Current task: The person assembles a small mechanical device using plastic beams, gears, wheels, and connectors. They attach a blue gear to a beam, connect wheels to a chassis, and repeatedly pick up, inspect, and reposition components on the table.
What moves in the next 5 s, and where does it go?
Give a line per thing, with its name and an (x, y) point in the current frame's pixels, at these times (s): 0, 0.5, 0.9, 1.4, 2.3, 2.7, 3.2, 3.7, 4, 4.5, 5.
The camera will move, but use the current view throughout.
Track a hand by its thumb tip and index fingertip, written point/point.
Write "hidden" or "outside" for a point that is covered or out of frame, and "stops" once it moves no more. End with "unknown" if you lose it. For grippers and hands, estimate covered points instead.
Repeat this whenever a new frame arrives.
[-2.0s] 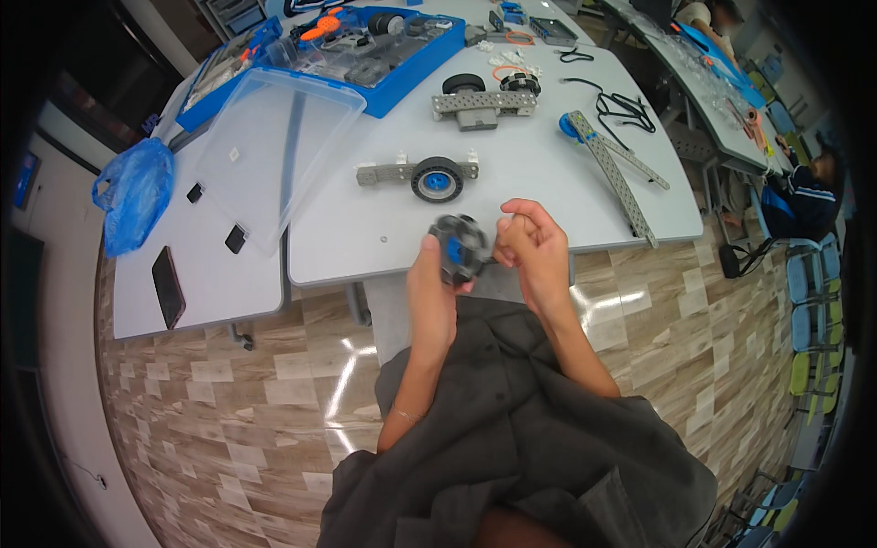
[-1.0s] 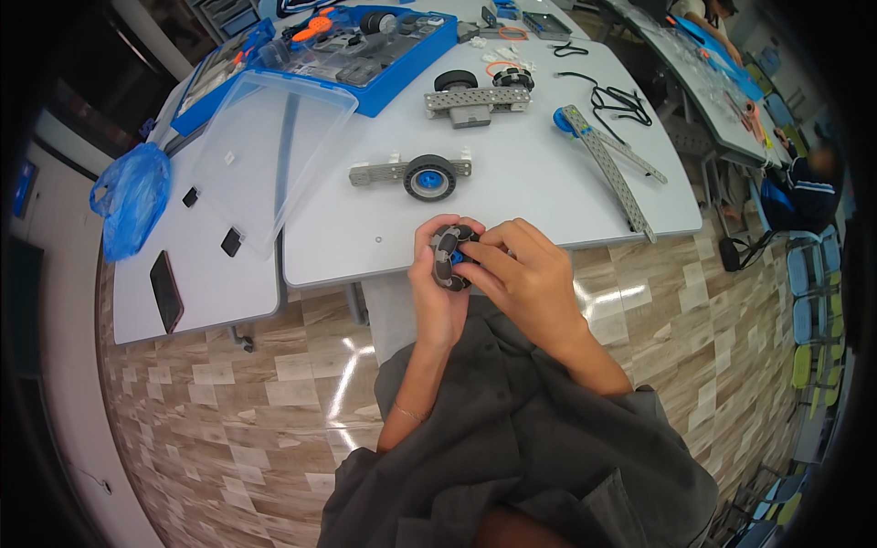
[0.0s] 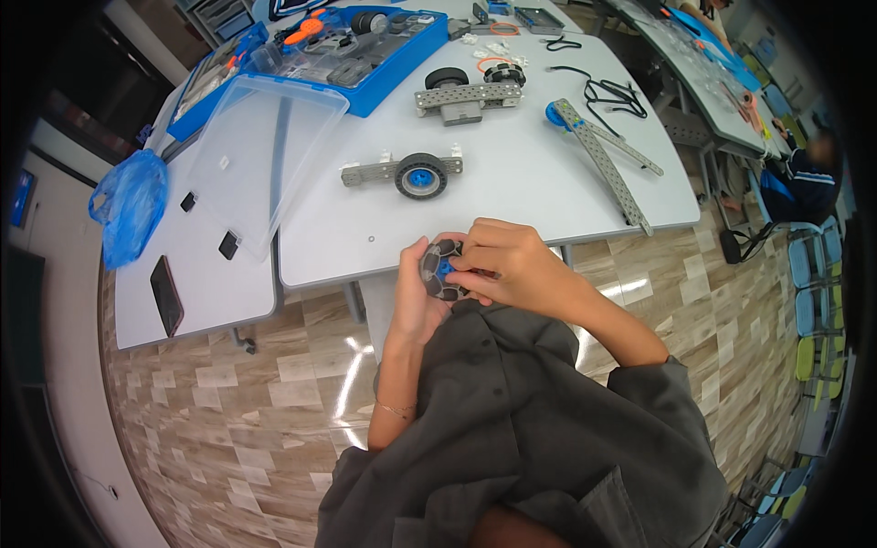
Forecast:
gray and black omni wheel: (444, 269) (450, 269) (454, 272) (455, 264) (480, 235) (476, 233) (478, 234) (478, 233) (480, 234) (518, 185) (519, 167)
left hand: (418, 238)/(469, 241) (418, 233)/(471, 241) (415, 231)/(474, 243) (411, 223)/(472, 238) (476, 248)/(460, 208) (469, 239)/(461, 214) (472, 240)/(466, 215) (471, 241)/(463, 215) (473, 241)/(464, 217) (456, 220)/(427, 189) (445, 197)/(411, 161)
right hand: (463, 280)/(465, 267) (473, 282)/(475, 272) (480, 289)/(478, 281) (484, 257)/(475, 227) (491, 250)/(479, 211) (488, 240)/(478, 206) (489, 242)/(482, 206) (488, 244)/(485, 202) (489, 241)/(488, 202) (527, 185)/(527, 166) (512, 160)/(523, 136)

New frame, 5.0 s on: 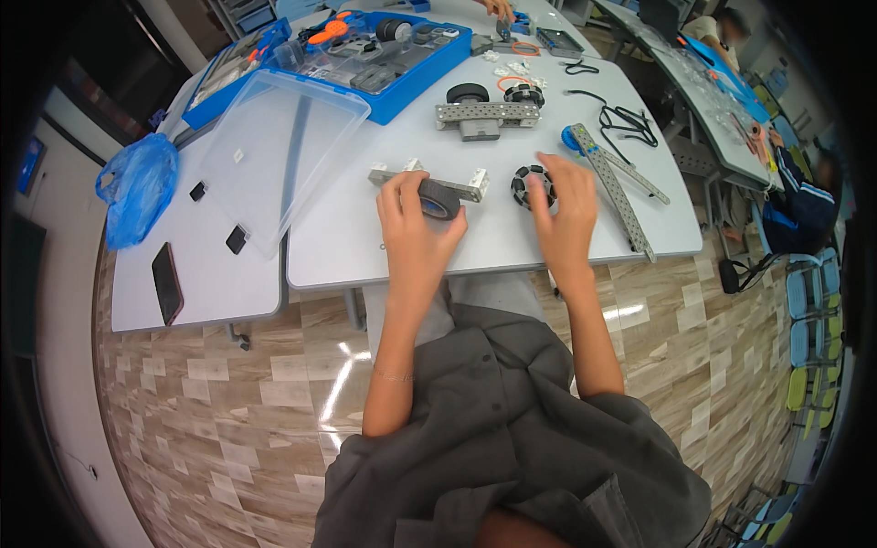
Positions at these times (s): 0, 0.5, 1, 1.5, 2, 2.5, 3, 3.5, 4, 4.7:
rubber-tired wheel with gray and blue hub: (436, 200) (457, 218) (460, 215) (452, 220) (454, 207) stops
gray perforated beam with white connectors: (428, 184) (461, 197) (465, 197) (433, 209) (429, 200) stops
tiny metal washer: (382, 247) (382, 247) (382, 260) (381, 274) (447, 239) (506, 77) hidden hidden hidden hidden
small gray spacer block: (378, 177) (420, 174) (421, 174) (378, 218) (380, 209) stops
white plastic corner connector: (380, 167) (426, 163) (424, 164) (376, 208) (380, 198) stops
left hand: (459, 212)/(428, 173) (469, 241)/(436, 199) (392, 280)/(382, 260) (388, 273)/(386, 273) (431, 235)/(457, 225) (436, 224)/(436, 202) (432, 226)/(423, 210) (435, 238)/(426, 221) (443, 245)/(432, 225) (443, 248)/(434, 228)
right hand: (527, 181)/(539, 158) (475, 216)/(471, 196) (475, 210)/(474, 190) (468, 189)/(487, 173) (462, 249)/(454, 232) (516, 81)/(515, 79) (544, 17)/(545, 20) (528, 23)/(531, 27) (532, 14)/(536, 17) (539, 23)/(540, 27)

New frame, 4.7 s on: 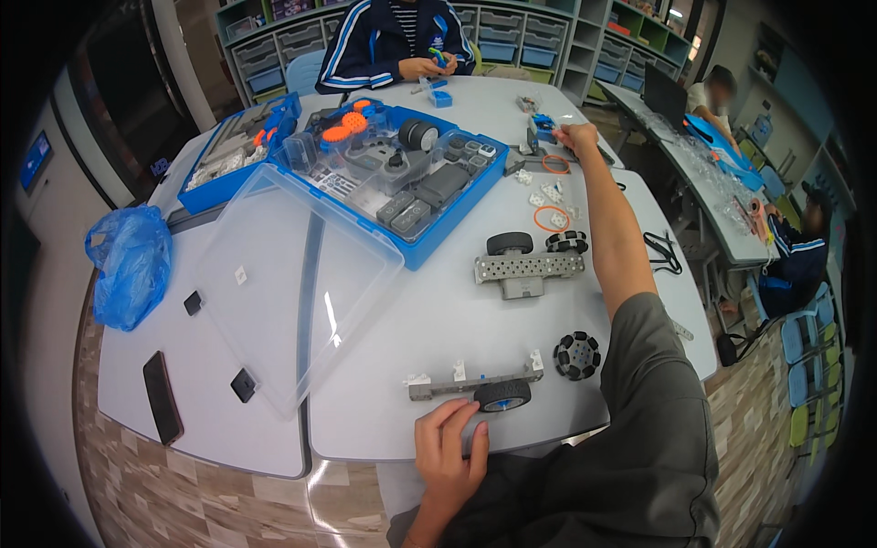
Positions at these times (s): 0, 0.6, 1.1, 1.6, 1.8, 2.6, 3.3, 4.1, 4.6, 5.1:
rubber-tired wheel with gray and blue hub: (502, 396) (502, 396) (504, 392) (486, 402) (474, 401) (486, 395) (495, 399) (495, 399) (464, 386) (462, 376)
gray perforated beam with white connectors: (474, 384) (474, 384) (483, 375) (490, 375) (496, 389) (507, 383) (518, 384) (516, 378) (529, 405) (537, 370)
small gray spacer block: (419, 392) (419, 392) (427, 369) (463, 337) (504, 332) (528, 319) (534, 318) (534, 317) (564, 342) (556, 302)
white plastic corner connector: (418, 378) (418, 378) (430, 356) (494, 335) (516, 327) (541, 318) (548, 319) (548, 318) (576, 348) (569, 303)
left hand: (482, 422)/(475, 405) (485, 422)/(475, 405) (516, 406)/(485, 365) (509, 410)/(478, 365) (486, 410)/(477, 358) (488, 376)/(498, 368) (483, 373)/(499, 367) (486, 372)/(501, 366) (452, 362)/(469, 357) (434, 355)/(453, 341)
right hand: (561, 125)/(561, 128) (568, 122)/(564, 120) (576, 270)/(566, 255) (509, 411)/(500, 402) (503, 410)/(487, 394) (484, 400)/(498, 385) (492, 404)/(509, 386) (496, 406)/(504, 376) (486, 400)/(497, 393) (533, 337)/(509, 365)

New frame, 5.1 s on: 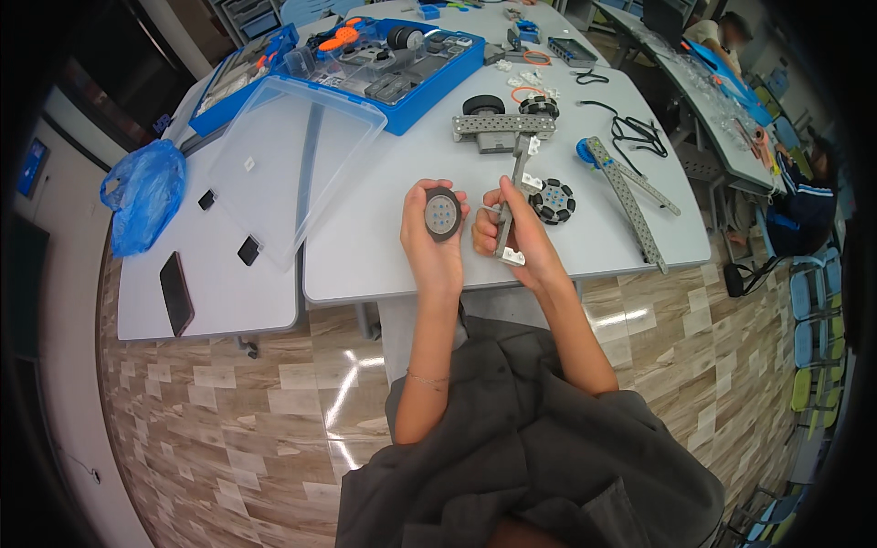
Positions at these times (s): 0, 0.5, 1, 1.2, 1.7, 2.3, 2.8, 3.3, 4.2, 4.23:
rubber-tired wheel with gray and blue hub: (441, 214) (421, 192) (439, 188) (442, 197) (437, 194) (435, 199) stops
gray perforated beam with white connectors: (510, 205) (488, 184) (476, 171) (472, 173) (472, 173) (486, 184) (490, 184) (476, 185) stops
small gray spacer block: (522, 144) (461, 141) (448, 148) (447, 149) (447, 149) (446, 150) (447, 148) (433, 156) (441, 155) (441, 155)
white plastic corner connector: (534, 144) (466, 137) (452, 141) (451, 141) (451, 141) (452, 142) (453, 140) (439, 148) (446, 147) (446, 147)
left hand: (413, 193)/(432, 183) (384, 191)/(411, 170) (403, 167)/(436, 181) (408, 173)/(435, 187) (407, 185)/(440, 184) (453, 207)/(435, 187) (448, 205)/(432, 186) (476, 211)/(469, 206) (474, 205)/(493, 209) (475, 205)/(493, 208)
right hand: (505, 178)/(485, 206) (472, 191)/(489, 198) (479, 183)/(477, 152) (464, 204)/(455, 171) (460, 196)/(458, 174) (481, 201)/(472, 178) (513, 201)/(514, 185) (500, 208)/(507, 202) (503, 189)/(501, 183) (507, 168)/(504, 164)

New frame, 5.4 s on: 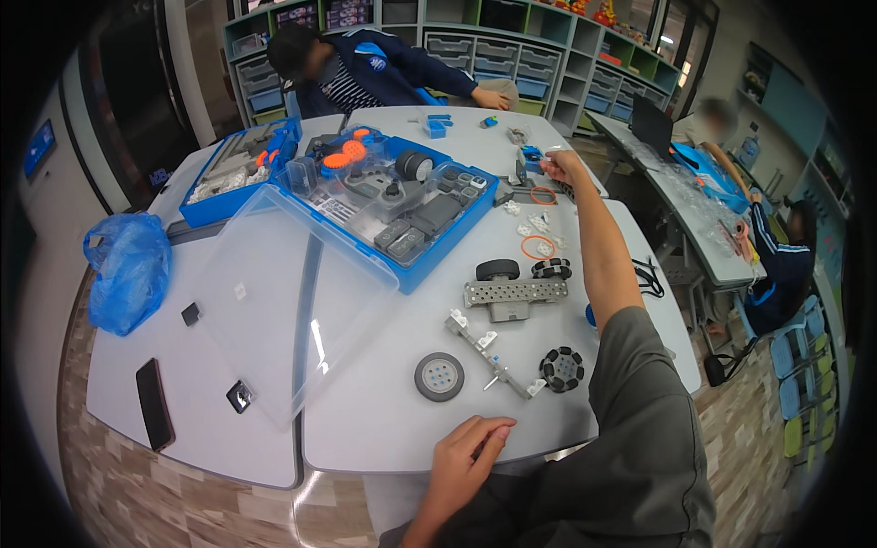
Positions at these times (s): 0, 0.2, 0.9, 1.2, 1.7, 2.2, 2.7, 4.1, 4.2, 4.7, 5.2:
gray perforated beam with white connectors: (491, 359) (491, 359) (491, 359) (491, 359) (491, 359) (491, 359) (491, 366) (511, 382) (505, 406) (520, 472) (528, 473)
small gray spacer block: (454, 326) (454, 326) (454, 326) (454, 326) (454, 326) (454, 326) (447, 323) (469, 345) (455, 374) (526, 433) (549, 466)
white plastic corner connector: (459, 318) (459, 318) (459, 318) (459, 318) (459, 318) (459, 318) (461, 313) hidden hidden (505, 431) (525, 463)
left hand: (504, 430)/(511, 421) (502, 429)/(509, 422) (498, 416)/(495, 409) (494, 413)/(492, 404) (494, 414)/(494, 406) (493, 413)/(491, 403) (509, 412)/(489, 385) (471, 409)/(467, 382) (470, 411)/(470, 373) (533, 462)/(531, 442) (535, 481)/(525, 464)
right hand: (548, 153)/(544, 155) (545, 161)/(541, 162) (584, 340)/(578, 319) (558, 390)/(560, 350) (569, 380)/(568, 361) (556, 368)/(571, 347) (522, 404)/(529, 395) (543, 416)/(537, 422) (551, 424)/(536, 437) (559, 459)/(556, 428) (552, 480)/(549, 458)

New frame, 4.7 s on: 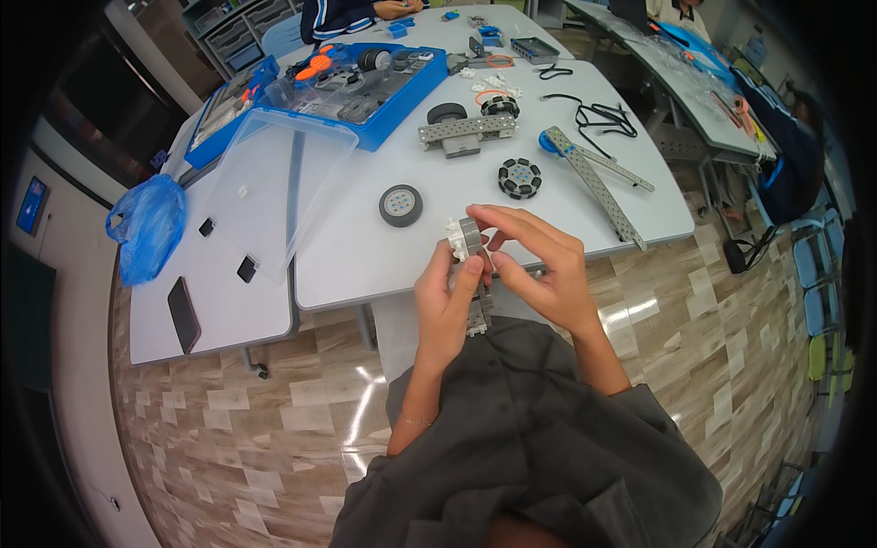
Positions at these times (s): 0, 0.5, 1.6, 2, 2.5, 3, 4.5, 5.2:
gray perforated beam with white connectors: (474, 277) (477, 272) (449, 290) (470, 302) (470, 284) (479, 321) (461, 323) (492, 327)
small gray spacer block: (470, 233) (493, 260) (499, 233) (499, 244) (511, 261) hidden hidden hidden
white plastic corner connector: (454, 236) (473, 263) (416, 237) (454, 244) (482, 252) (493, 282) (502, 288) (521, 277)
left hand: (475, 256)/(481, 246) (487, 284)/(476, 266) (421, 247)/(451, 257) (452, 257)/(482, 267) (491, 274)/(467, 255) (468, 275)/(501, 276) (442, 275)/(473, 293) (479, 296)/(493, 288)
right hand: (504, 253)/(485, 213) (499, 276)/(479, 240) (508, 235)/(485, 215) (496, 241)/(478, 228) (488, 272)/(482, 235) (499, 287)/(490, 266) (473, 292)/(473, 282) (492, 288)/(490, 286)

